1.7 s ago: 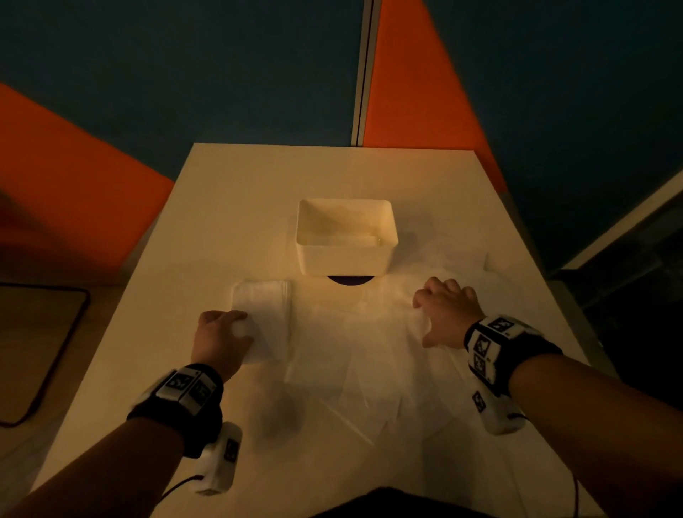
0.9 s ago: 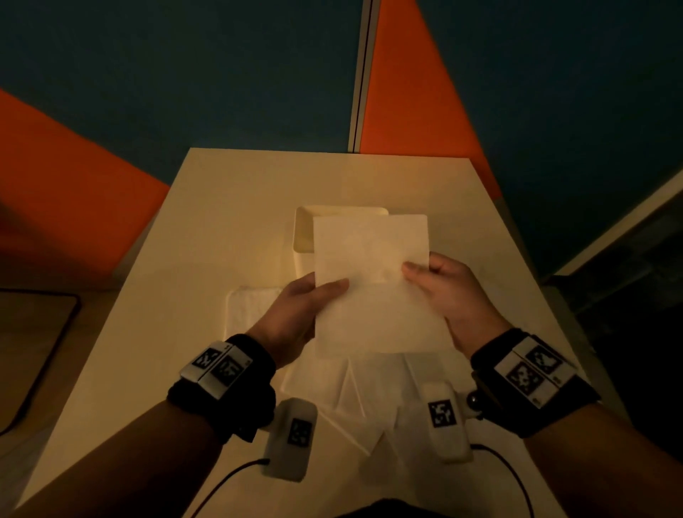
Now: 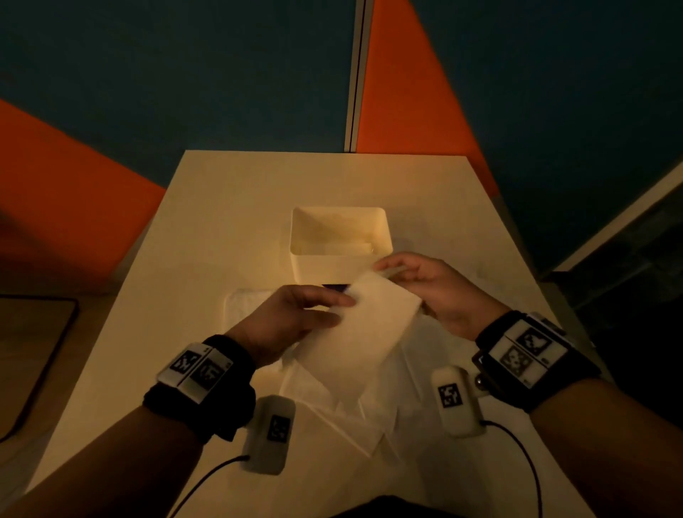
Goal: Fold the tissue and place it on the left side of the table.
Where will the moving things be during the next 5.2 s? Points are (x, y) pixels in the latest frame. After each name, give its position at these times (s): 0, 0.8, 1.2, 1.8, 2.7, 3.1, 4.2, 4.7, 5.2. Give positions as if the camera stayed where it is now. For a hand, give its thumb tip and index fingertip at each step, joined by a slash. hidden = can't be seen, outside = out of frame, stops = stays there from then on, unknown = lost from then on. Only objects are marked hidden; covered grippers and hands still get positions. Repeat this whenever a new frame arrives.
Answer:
white tissue: (357, 333) (253, 327) (252, 325) (258, 312) (258, 312) (258, 312) hidden hidden hidden
white tissue: hidden (408, 337) (404, 334) (399, 303) (387, 321) (381, 348) (261, 323) (256, 314) (256, 314)
white tissue: hidden hidden hidden hidden hidden hidden (443, 303) (440, 303) (370, 293)
left hand: (337, 320)/(352, 304) (240, 338)/(244, 317) (239, 335)/(240, 313) (265, 320)/(256, 308) (338, 288)/(350, 287) (360, 317)/(375, 310) (235, 338)/(243, 314) (247, 334)/(243, 312) (379, 293)/(387, 281)
right hand: (386, 287)/(375, 274) (396, 349)/(385, 299) (394, 344)/(386, 314) (411, 283)/(409, 280) (414, 291)/(411, 284) (389, 295)/(386, 302) (435, 338)/(441, 331) (442, 307)/(450, 324) (369, 279)/(355, 278)

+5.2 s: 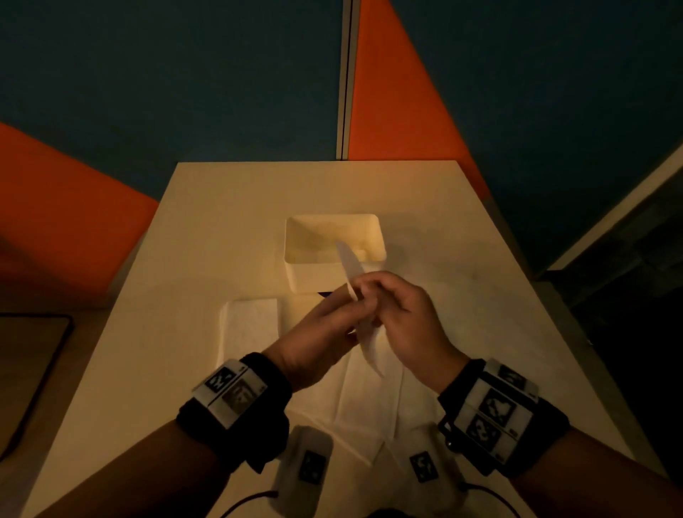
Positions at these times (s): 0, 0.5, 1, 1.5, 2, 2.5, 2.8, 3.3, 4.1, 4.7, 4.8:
white tissue: (361, 304) (353, 311) (367, 308) (356, 344) (261, 319) (248, 337) (240, 320) stops
white tissue: (352, 393) (352, 393) (352, 393) (352, 393) (352, 393) (352, 393) (339, 372) hidden hidden (391, 321) (385, 333)
left hand: (373, 300)/(381, 288) (324, 277)/(347, 273) (326, 291)/(341, 282) (343, 308)/(364, 308) (265, 317)/(268, 296) (241, 344)/(244, 319) (233, 342)/(238, 318) (332, 355)/(335, 292) (333, 281)/(336, 291) (318, 319)/(350, 310) (329, 322)/(360, 316)
right hand: (363, 287)/(349, 286) (406, 274)/(397, 283) (410, 291)/(398, 276) (390, 292)/(389, 300) (405, 335)/(401, 321) (390, 361)/(400, 339) (391, 355)/(401, 345) (365, 329)/(370, 324) (376, 309)/(375, 292) (413, 295)/(408, 295) (403, 295)/(403, 297)

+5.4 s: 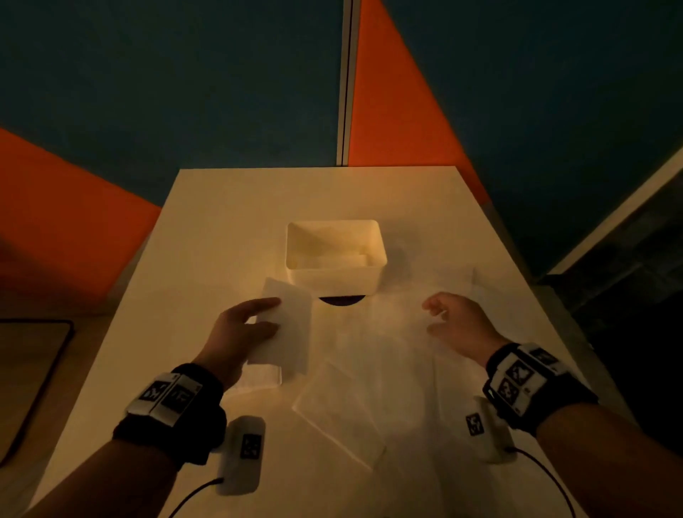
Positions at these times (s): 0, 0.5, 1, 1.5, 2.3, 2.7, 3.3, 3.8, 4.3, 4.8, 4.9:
white tissue: (283, 326) (254, 341) (251, 331) (251, 331) (251, 331) (251, 331) (251, 331) hidden hidden hidden hidden
white tissue: hidden (424, 322) (422, 312) (412, 291) (352, 313) (357, 313) (378, 347) (287, 325) (276, 339) (265, 337) (263, 334)
left hand: (276, 326)/(280, 301) (239, 353)/(245, 325) (233, 359)/(233, 330) (251, 351)/(241, 321) (325, 287)/(347, 281) (328, 282)/(346, 277) (344, 337)/(370, 318) (284, 329)/(286, 302) (257, 352)/(263, 329) (240, 352)/(248, 331) (239, 353)/(247, 334)
right hand: (427, 329)/(423, 310) (426, 349)/(421, 321) (431, 332)/(436, 338) (421, 302)/(425, 312) (384, 274)/(380, 264) (397, 293)/(384, 275) (399, 300)/(398, 311) (438, 329)/(432, 307) (426, 359)/(431, 327) stops

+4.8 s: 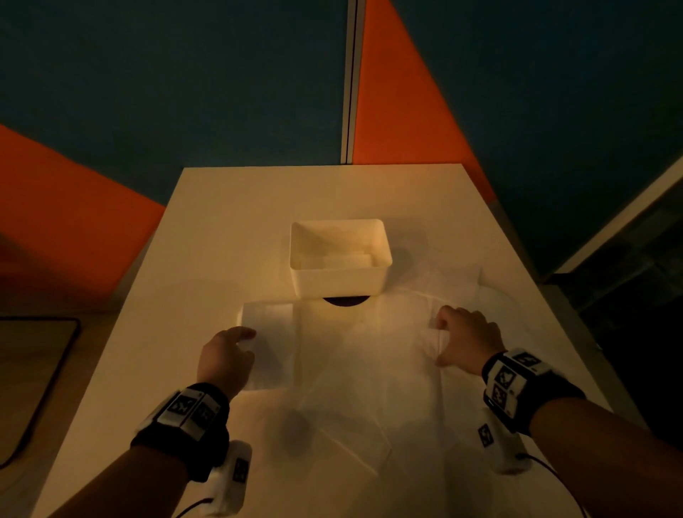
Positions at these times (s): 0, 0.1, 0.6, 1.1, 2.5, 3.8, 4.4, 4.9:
white tissue: (427, 336) (427, 337) (419, 339) (376, 313) (270, 335) (267, 349) stops
left hand: (244, 353)/(252, 332) (243, 353)/(251, 334) (282, 331)/(279, 317) (348, 296)/(355, 292) (261, 336)/(265, 314) (242, 356)/(255, 332) stops
right hand: (432, 359)/(439, 328) (433, 359)/(439, 328) (419, 317)/(424, 318) (410, 286)/(396, 270) (431, 347)/(432, 317) (421, 323)/(430, 310) (433, 315)/(427, 309) (417, 322)/(410, 308)

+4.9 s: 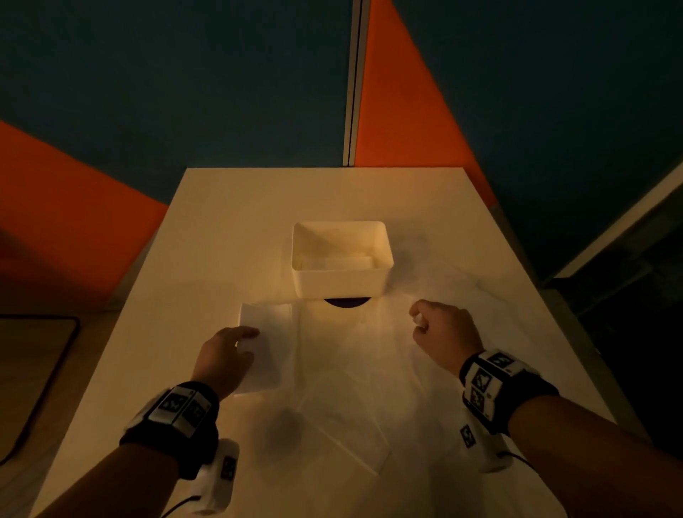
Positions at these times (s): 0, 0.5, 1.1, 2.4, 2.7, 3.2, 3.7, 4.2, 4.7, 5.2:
white tissue: (418, 326) (415, 325) (414, 324) (373, 318) (392, 328) (396, 362) (326, 338) (274, 356) (271, 350) (268, 341)
white tissue: hidden hidden hidden hidden hidden hidden hidden (437, 334) (433, 329) (425, 315)
left hand: (246, 357)/(256, 333) (252, 363)/(254, 338) (297, 330)/(292, 314) (333, 287)/(353, 284) (329, 319)/(355, 308) (343, 340)/(363, 327) (313, 329)/(325, 308) (261, 368)/(272, 340) (256, 355)/(269, 331) (274, 351)/(270, 322)
right hand: (418, 324)/(411, 310) (415, 330)/(426, 320) (420, 305)/(415, 297) (406, 308)/(394, 285) (421, 301)/(411, 296) (404, 300)/(408, 309) (410, 294)/(398, 283) (440, 367)/(420, 324) (434, 349)/(433, 344) (430, 292)/(434, 292)

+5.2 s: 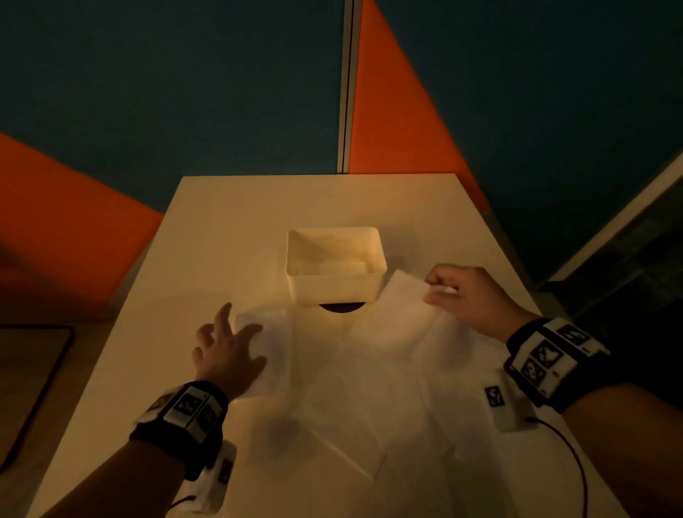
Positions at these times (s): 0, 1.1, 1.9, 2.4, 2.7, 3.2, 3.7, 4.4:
white tissue: (416, 318) (369, 316) (370, 343) (274, 350) (263, 351) (256, 341) stops
white tissue: hidden hidden hidden (434, 324) (434, 324) (437, 315) (406, 280) (348, 291)
left hand: (269, 357)/(265, 327) (324, 292)/(341, 283) (331, 328)/(346, 312) (254, 351)/(259, 335) (247, 355)/(252, 337) (245, 363)/(245, 347) (359, 326)/(358, 303) (326, 283)/(345, 288)
right hand: (422, 296)/(426, 295) (410, 295)/(400, 283) (409, 301)/(400, 281) (435, 365)/(436, 320) (435, 364)/(435, 321) (451, 331)/(448, 331) (409, 294)/(411, 313) (404, 273)/(405, 263)

